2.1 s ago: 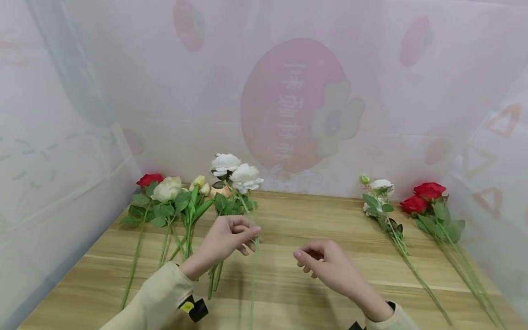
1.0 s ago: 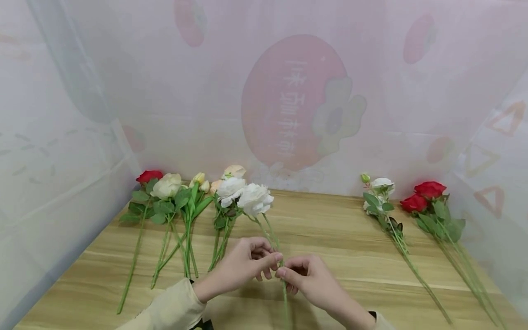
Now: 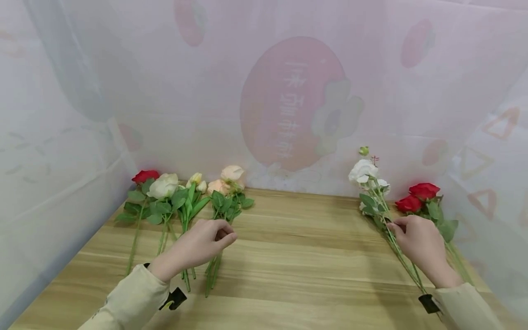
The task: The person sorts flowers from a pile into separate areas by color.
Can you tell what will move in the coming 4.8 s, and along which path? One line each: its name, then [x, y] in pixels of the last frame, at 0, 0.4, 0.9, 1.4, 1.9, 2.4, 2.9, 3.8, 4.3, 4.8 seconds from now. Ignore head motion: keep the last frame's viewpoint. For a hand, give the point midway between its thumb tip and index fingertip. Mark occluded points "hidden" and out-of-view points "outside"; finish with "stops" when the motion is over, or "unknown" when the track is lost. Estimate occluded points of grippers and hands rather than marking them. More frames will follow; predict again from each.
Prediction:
white double-bloom flower stem: [388, 220] [383, 230] [375, 241] [368, 239] stops
small peach rose: [218, 215] [218, 215] [218, 215] [218, 215] [218, 215] [218, 215] [218, 215] [212, 223] [188, 208] [238, 207]
left hand: [230, 236] [228, 239] [225, 243] [209, 243] [204, 240] [201, 241] [200, 243] [194, 242] [182, 221] [232, 228]
right hand: [381, 229] [381, 244] [375, 245] [375, 249] [363, 247] [325, 249] [315, 251] [313, 254] [312, 254] [291, 252]

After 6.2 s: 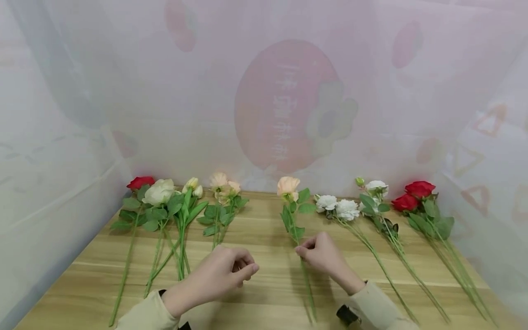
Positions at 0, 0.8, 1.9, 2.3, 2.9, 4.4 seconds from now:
small peach rose: [297, 238] [309, 235] stops
pale peach rose: [217, 226] [217, 226] [217, 226] [217, 226] [213, 228] [264, 225]
left hand: [251, 271] [245, 269] [206, 242] [203, 244] [201, 247] [254, 259]
right hand: [292, 253] [310, 241] [319, 241] [314, 247] [310, 249] [274, 251]

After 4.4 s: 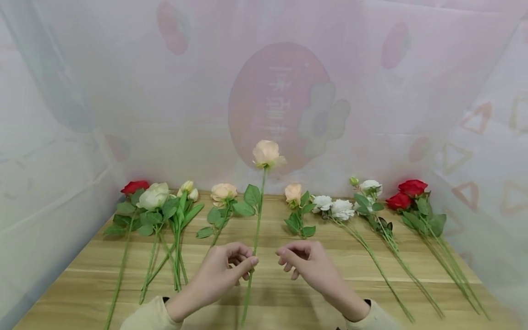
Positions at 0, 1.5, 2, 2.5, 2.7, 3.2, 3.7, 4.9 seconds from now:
pale peach rose: [258, 225] [306, 233] [297, 235] [294, 237] stops
large peach rose: [217, 235] [217, 235] [217, 235] [217, 235] [217, 235] [217, 235] [217, 235] [225, 225]
left hand: [250, 260] [251, 284] [250, 285] [245, 281] [237, 271] [202, 248] [200, 258] [208, 254]
right hand: [270, 251] [308, 236] [299, 243] [296, 240] [297, 242] [312, 245] [315, 246] [305, 251]

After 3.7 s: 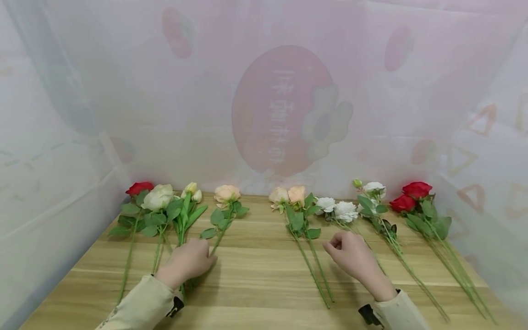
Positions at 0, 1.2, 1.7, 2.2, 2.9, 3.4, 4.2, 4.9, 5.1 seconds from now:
large peach rose: [220, 236] [228, 226] [258, 210] [280, 222] [312, 218] [308, 229] [302, 231] stops
left hand: [204, 259] [212, 255] [245, 258] [263, 279] [261, 283] [259, 282] [250, 275] [212, 257] [182, 247]
right hand: [319, 248] [308, 253] [283, 255] [262, 248] [303, 225] [302, 240] [302, 250] [315, 262] [315, 262]

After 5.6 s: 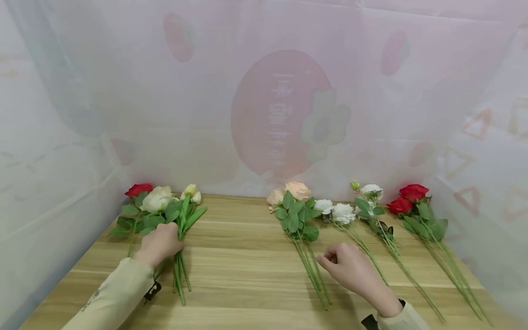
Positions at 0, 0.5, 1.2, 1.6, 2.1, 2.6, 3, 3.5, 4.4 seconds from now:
yellow tulip: [181, 230] [185, 222] [243, 214] [259, 225] [262, 233] [259, 245] [255, 241] stops
left hand: [172, 243] [179, 239] [242, 237] [256, 248] [237, 261] [218, 266] [219, 271] [209, 262] [169, 240]
right hand: [312, 263] [309, 261] [269, 236] [254, 234] [256, 238] [257, 239] [252, 233] [276, 234] [304, 253]

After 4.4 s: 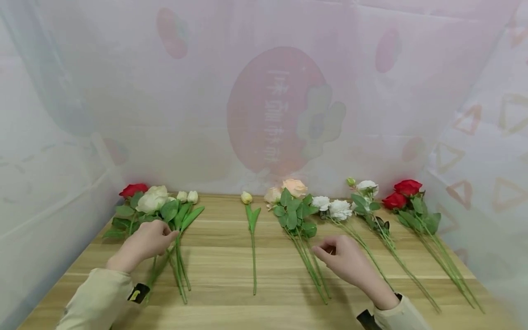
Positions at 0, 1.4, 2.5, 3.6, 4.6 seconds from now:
white tulip: [177, 238] [175, 238] [228, 223] [244, 239] [246, 242]
left hand: [168, 240] [164, 245] [224, 244] [235, 266] [217, 277]
right hand: [305, 250] [297, 260] [269, 254] [235, 241] [241, 242]

